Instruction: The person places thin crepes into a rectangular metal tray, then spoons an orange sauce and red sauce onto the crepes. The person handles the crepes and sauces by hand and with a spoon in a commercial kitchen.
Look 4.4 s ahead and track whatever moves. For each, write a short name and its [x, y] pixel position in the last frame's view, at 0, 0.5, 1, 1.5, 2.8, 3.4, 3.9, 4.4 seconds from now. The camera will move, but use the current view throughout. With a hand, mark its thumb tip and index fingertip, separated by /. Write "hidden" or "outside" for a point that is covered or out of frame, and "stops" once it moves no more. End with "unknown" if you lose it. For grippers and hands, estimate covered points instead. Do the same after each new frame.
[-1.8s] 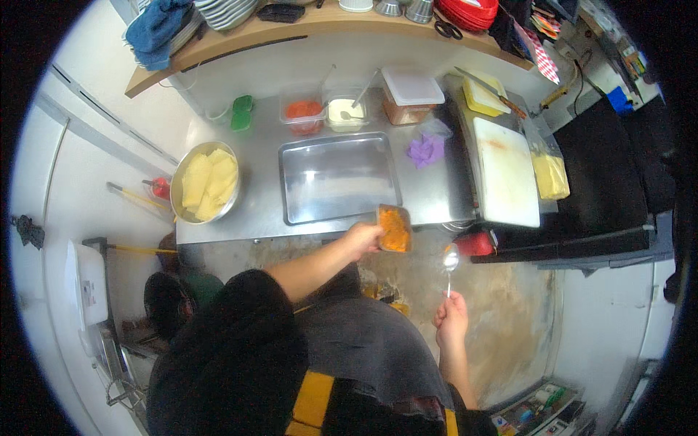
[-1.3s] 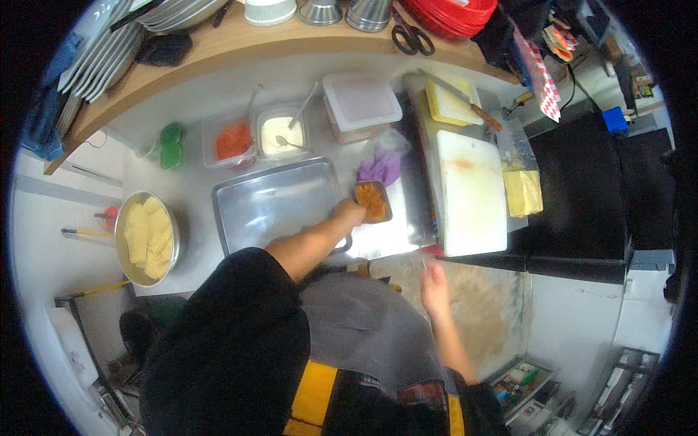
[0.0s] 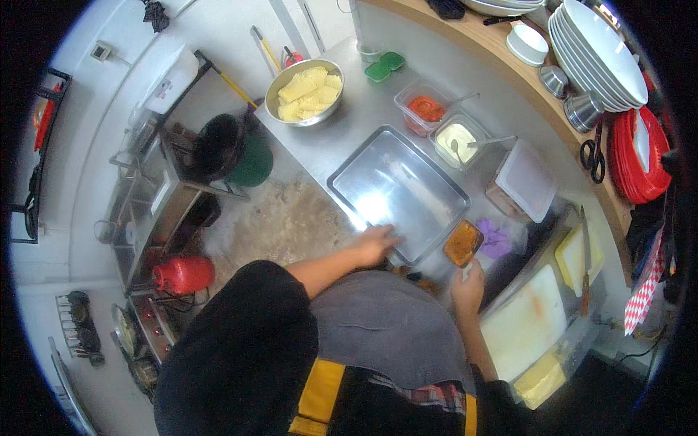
metal spoon: [467, 269] [440, 264] stops
rectangular metal tray: [398, 194] [397, 192] [397, 192] [397, 192] [397, 192] [396, 190] [384, 175] [373, 169]
left hand: [387, 251]/[402, 237] [326, 174]/[329, 159] [403, 110]/[405, 118] [387, 108]/[389, 111] [321, 132]/[317, 130] [332, 173]/[332, 170] [325, 166]/[324, 166] [323, 170]/[322, 170]
right hand: [462, 270]/[473, 256] [409, 268]/[414, 276] [449, 184]/[461, 189] [444, 182]/[457, 170] [415, 256]/[426, 259] [377, 256]/[385, 256] [380, 245]/[387, 246] [402, 282]/[414, 268]

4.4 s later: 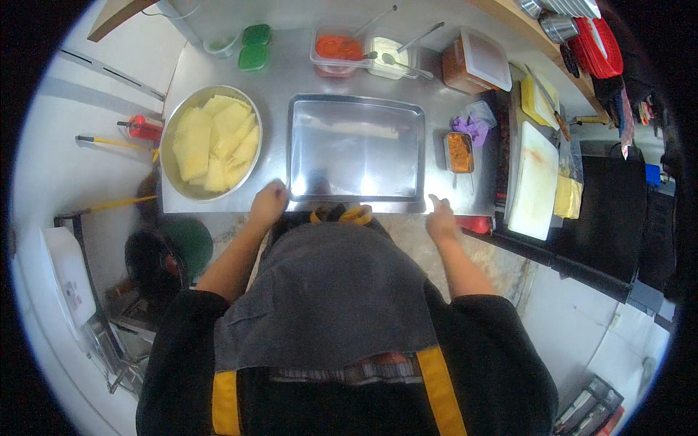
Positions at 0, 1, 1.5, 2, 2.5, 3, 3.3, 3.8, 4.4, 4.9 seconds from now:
yellow pasta sheet: hidden [197, 135] [173, 151] [162, 132] [177, 123] [277, 84] [318, 148] [315, 153] [377, 191] [377, 191]
left hand: [287, 191]/[283, 192] [218, 152]/[209, 151] [165, 139]/[172, 137] [152, 117]/[163, 115] [203, 132]/[201, 121] [283, 150]/[286, 144] [318, 192]/[314, 190] [312, 199]/[308, 206] [289, 179]/[283, 181] [321, 219]/[320, 224]
right hand: [434, 215]/[432, 196] [393, 220]/[390, 209] [287, 164]/[278, 154] [201, 142]/[200, 114] [171, 120]/[177, 114] [262, 36]/[268, 37] [313, 101]/[320, 100] [318, 107]/[321, 106] [348, 128]/[352, 125] [391, 186]/[391, 195]

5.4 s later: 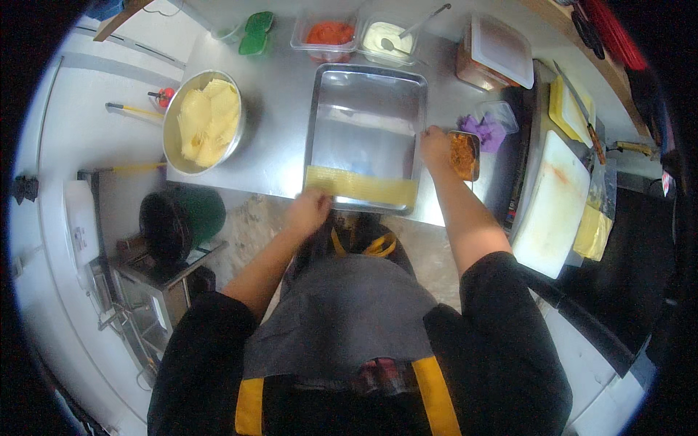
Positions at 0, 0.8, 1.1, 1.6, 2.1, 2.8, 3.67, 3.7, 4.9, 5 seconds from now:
yellow pasta sheet: hidden hidden hidden [195, 144] [168, 141] [153, 134] [152, 139] [156, 138] [370, 148] [370, 152]
left hand: [328, 200]/[323, 195] [314, 184]/[313, 182] [289, 173]/[286, 163] [206, 137]/[201, 141] [184, 135]/[189, 130] [195, 124]/[204, 123] [209, 132]/[216, 126] [207, 131]/[214, 125] [333, 152]/[330, 144] [331, 155]/[327, 147]
right hand: [421, 133]/[426, 134] [417, 185]/[422, 178] [419, 191]/[430, 181] [355, 186]/[360, 176] [293, 161]/[298, 145] [188, 109]/[191, 104] [173, 98]/[178, 89] [180, 104]/[186, 93] [419, 155]/[419, 152] [418, 161]/[419, 160]

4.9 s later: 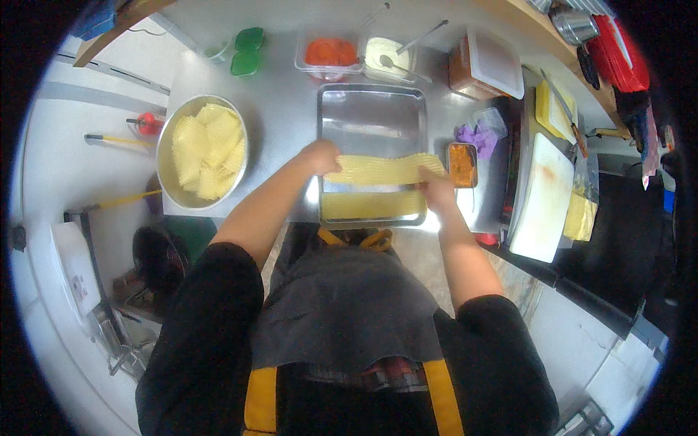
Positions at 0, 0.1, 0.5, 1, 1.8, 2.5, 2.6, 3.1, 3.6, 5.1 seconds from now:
yellow pasta sheet: hidden hidden hidden [217, 164] [217, 167] [204, 162] [203, 166] [191, 138] [194, 127] [372, 140]
left hand: [339, 171]/[333, 163] [336, 174]/[330, 165] [329, 172]/[326, 165] [219, 164]/[211, 158] [224, 165]/[219, 166] [182, 161]/[186, 161] [182, 169]/[185, 170] [201, 170]/[206, 161] [211, 156]/[216, 146] [298, 133]/[296, 124]
right hand: [420, 167]/[420, 163] [419, 172]/[419, 171] [419, 179]/[428, 175] [422, 192]/[427, 182] [380, 204]/[382, 196] [218, 132]/[212, 156] [213, 133]/[207, 142] [173, 124]/[171, 118] [171, 107]/[169, 102] [426, 143]/[433, 129]

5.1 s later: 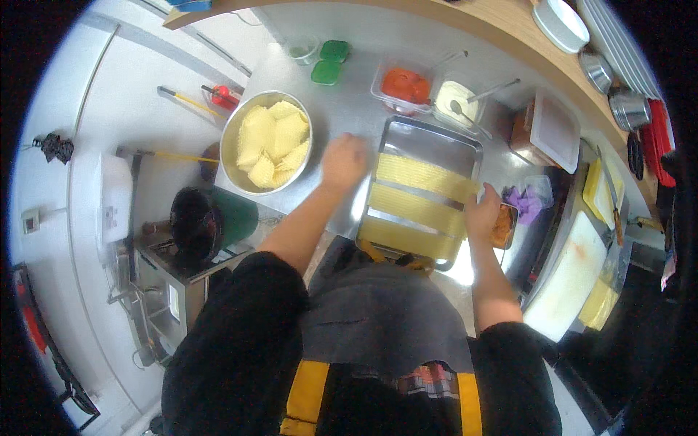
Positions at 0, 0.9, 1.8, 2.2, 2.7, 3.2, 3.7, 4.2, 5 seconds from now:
yellow pasta sheet: hidden [276, 171] [270, 143] [250, 139] [246, 145] [253, 128] [360, 152] [438, 151] [435, 150]
left hand: [360, 153]/[359, 144] [273, 162]/[276, 166] [272, 146]/[275, 150] [264, 139]/[268, 134] [273, 152]/[276, 141] [278, 157]/[283, 151] [321, 141]/[320, 139] [399, 136]/[391, 136] [414, 200]/[418, 173]
right hand: [473, 195]/[483, 183] [384, 207]/[387, 197] [304, 174]/[308, 152] [249, 145]/[257, 132] [247, 136]/[251, 134] [241, 98]/[247, 98] [423, 152]/[419, 155] [480, 164]/[483, 169] [431, 200]/[434, 178]

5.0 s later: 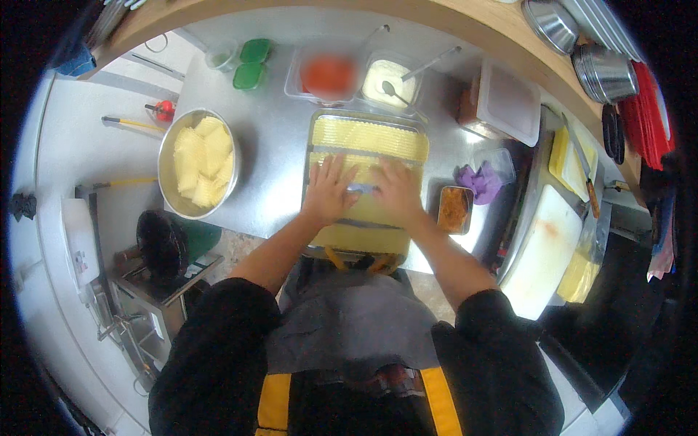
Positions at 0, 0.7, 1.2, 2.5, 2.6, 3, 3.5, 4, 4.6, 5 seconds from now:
clear tub of red sauce: [325, 76] [325, 76] [325, 76] [269, 170] [266, 171] [267, 175] [265, 178] [268, 176] stops
metal sauce spoon: hidden hidden hidden hidden [288, 170] [282, 168] [283, 181] [286, 187] [340, 165] [358, 131]
left hand: [355, 195]/[356, 166] [351, 235]/[348, 205] [294, 110]/[294, 113] [261, 188]/[268, 195] [262, 192]/[268, 200] [263, 192]/[269, 201] [266, 196]/[270, 208] [262, 193]/[273, 199] [253, 192]/[266, 193] [252, 192]/[264, 193]
right hand: [375, 192]/[375, 168] [374, 234]/[372, 207] [430, 254]/[436, 235] [291, 189]/[291, 182] [294, 174]/[298, 171] [290, 173]/[298, 172] [293, 188]/[300, 188] [307, 190]/[309, 188] [361, 183]/[363, 183] [372, 149]/[375, 146]

